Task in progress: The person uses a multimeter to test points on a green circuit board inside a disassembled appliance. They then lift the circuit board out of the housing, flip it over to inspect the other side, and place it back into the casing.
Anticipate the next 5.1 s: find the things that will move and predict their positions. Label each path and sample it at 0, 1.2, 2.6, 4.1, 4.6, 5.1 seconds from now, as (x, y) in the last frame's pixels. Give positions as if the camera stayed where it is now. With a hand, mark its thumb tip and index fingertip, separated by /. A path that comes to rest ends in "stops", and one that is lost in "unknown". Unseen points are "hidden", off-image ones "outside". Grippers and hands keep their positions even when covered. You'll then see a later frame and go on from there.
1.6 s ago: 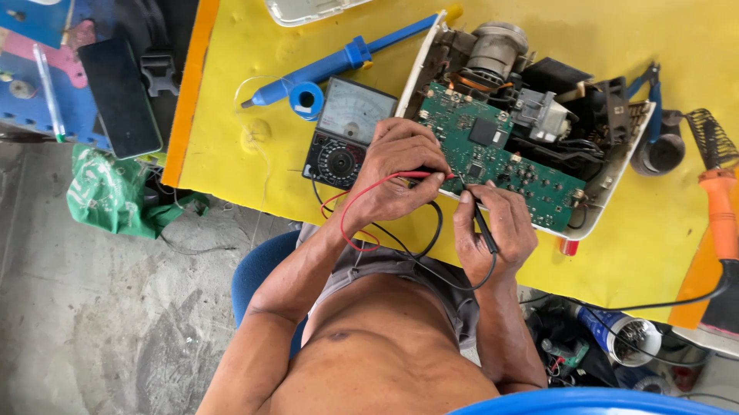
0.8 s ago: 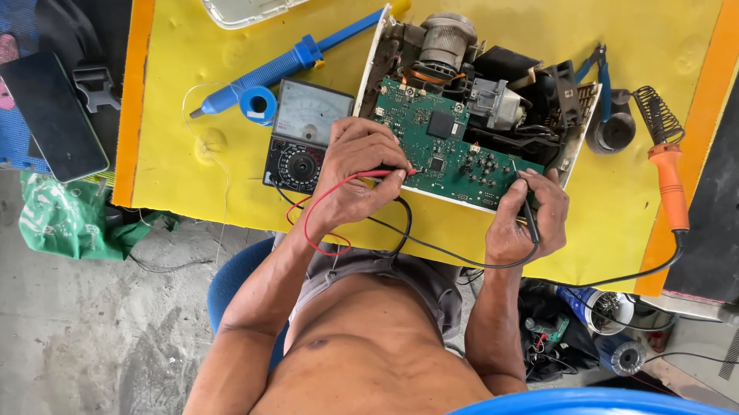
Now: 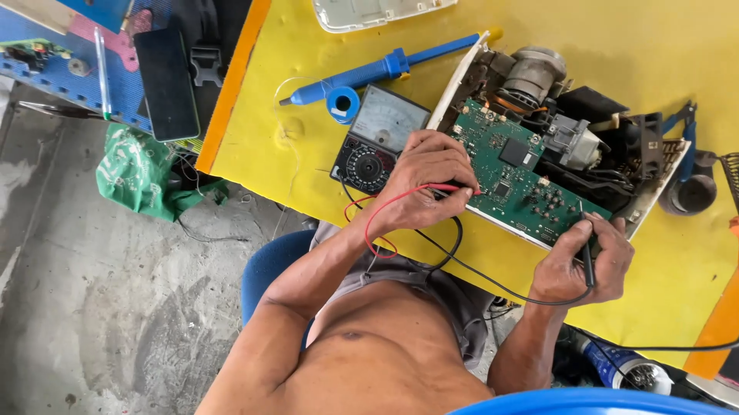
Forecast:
black multimeter probe: (587, 256) (602, 247) (609, 249) (566, 258) (561, 256) (557, 250)
right hand: (592, 226)/(593, 222) (593, 222)/(596, 229) (591, 220)/(593, 223) (551, 226)/(556, 230) (552, 224)/(553, 231) (552, 219)/(555, 228)

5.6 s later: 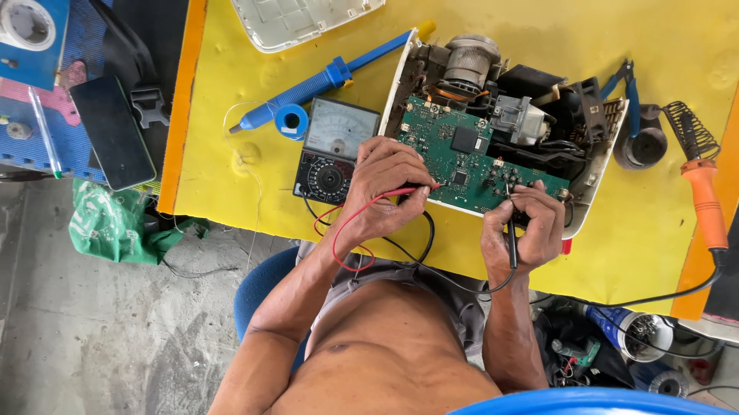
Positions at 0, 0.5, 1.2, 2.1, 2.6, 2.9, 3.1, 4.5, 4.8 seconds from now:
red multimeter probe: (410, 191) (412, 188) (393, 195) (267, 145) stops
black multimeter probe: (512, 236) (500, 257) (601, 215) (500, 247) (503, 256) stops
left hand: (429, 183)/(432, 189) (432, 185)/(435, 189) (404, 144)/(418, 121) (401, 138)/(390, 126) (473, 149)/(465, 107) (474, 148)/(466, 102) (476, 147)/(464, 100) (472, 171)/(477, 138) (471, 170)/(476, 137)
right hand: (513, 199)/(517, 207) (489, 225)/(499, 220) (583, 196)/(585, 190) (494, 256)/(510, 233) (574, 191)/(583, 192) (573, 192)/(574, 191) (575, 192)/(574, 192) (573, 193)/(570, 203) (572, 193)/(569, 202)

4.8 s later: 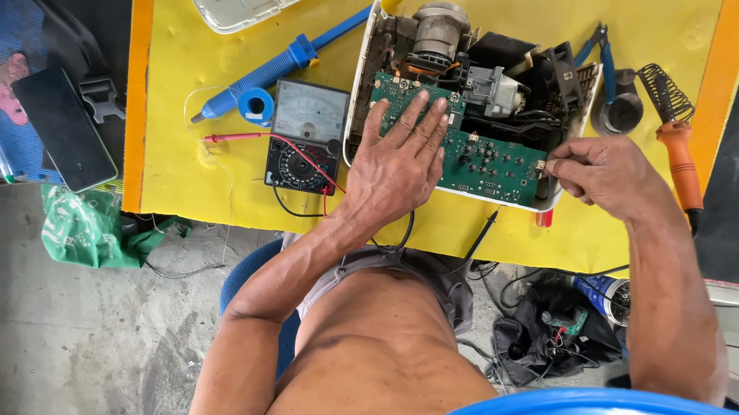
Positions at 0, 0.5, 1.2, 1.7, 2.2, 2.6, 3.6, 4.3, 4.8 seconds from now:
left hand: (444, 150)/(448, 115) (443, 153)/(447, 115) (443, 153)/(447, 116) (443, 150)/(449, 117) (444, 148)/(449, 114) (441, 147)/(447, 116) (460, 184)/(453, 132) (413, 145)/(395, 94) (366, 106)/(368, 96)
right hand: (549, 168)/(545, 177) (550, 169)/(548, 179) (565, 156)/(573, 152) (548, 182)/(548, 181) (547, 178)/(547, 188) (543, 177)/(543, 184) (502, 185)/(514, 164) (468, 186)/(478, 156) (437, 168)/(445, 148)

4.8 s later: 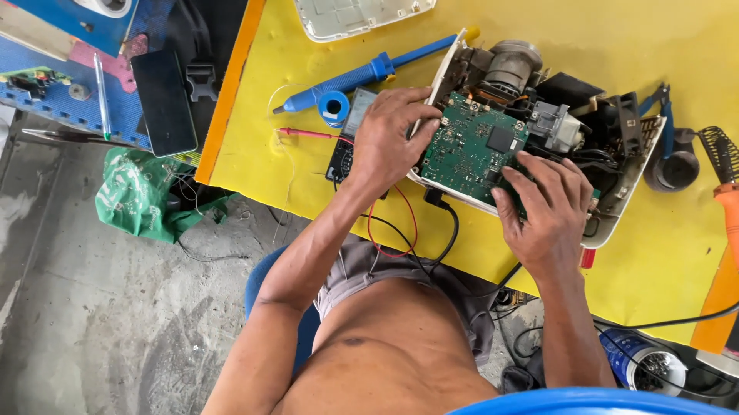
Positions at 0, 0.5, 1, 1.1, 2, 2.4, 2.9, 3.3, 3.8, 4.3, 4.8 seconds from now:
green circuit board: (503, 165) (503, 165) (503, 165) (503, 165) (503, 165) (503, 165) (508, 165) (522, 157) (535, 139) (559, 135) (566, 129)
left hand: (435, 122)/(439, 113) (438, 122)/(430, 121) (434, 159)/(417, 161) (433, 160)/(416, 166) (433, 153)/(422, 159) (432, 154)/(424, 159) (432, 154)/(429, 159) (445, 134)/(437, 147) (468, 102)/(455, 111) (511, 93)/(481, 103) (528, 80)/(490, 82)
right hand: (495, 187)/(506, 171) (545, 216)/(585, 181) (575, 233)/(598, 213) (579, 227)/(596, 212) (584, 219)/(592, 212) (595, 189)/(616, 187) (592, 179)/(598, 186) (608, 176)/(607, 188) (617, 169)/(604, 208) (681, 180)/(624, 175) (640, 203)/(624, 172)

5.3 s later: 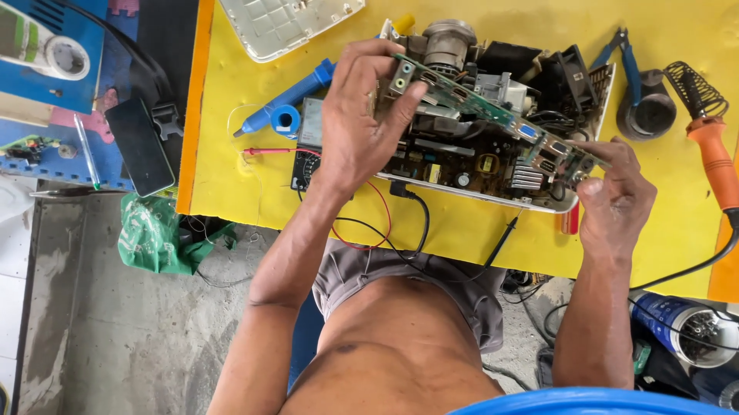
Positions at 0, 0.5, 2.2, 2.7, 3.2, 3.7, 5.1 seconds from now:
green circuit board: (487, 114) (491, 114) (509, 77) (497, 71) (497, 71) (497, 71) (519, 65)
left hand: (419, 86)/(400, 82) (427, 89)/(409, 79) outside/(454, 10) (334, 105)/(348, 86) outside outside/(312, 410) (307, 389)/(340, 388)
right hand: (591, 185)/(575, 150) (595, 189)/(589, 155) (579, 101)/(601, 103) (606, 146)/(620, 135) (588, 157)/(596, 143) (514, 134)/(561, 92) (540, 111)/(591, 79)

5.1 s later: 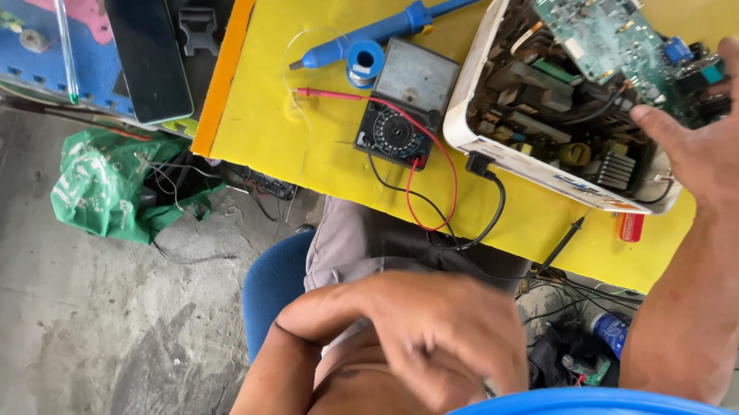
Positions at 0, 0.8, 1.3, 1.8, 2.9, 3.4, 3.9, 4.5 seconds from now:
green circuit board: (629, 52) (651, 43) (653, 42) (652, 45) (666, 33) (653, 29) (654, 30) (667, 30)
left hand: (479, 386)/(509, 387) (509, 99)/(565, 58) (544, 72)/(544, 47) (549, 64)/(546, 49) (546, 24)/outside (554, 59)/outside (562, 51)/outside (560, 23)/outside
right hand: (643, 105)/(717, 76) (645, 115)/outside (658, 120)/outside (658, 122)/outside (670, 111)/outside (652, 108)/outside (660, 110)/outside (670, 115)/outside

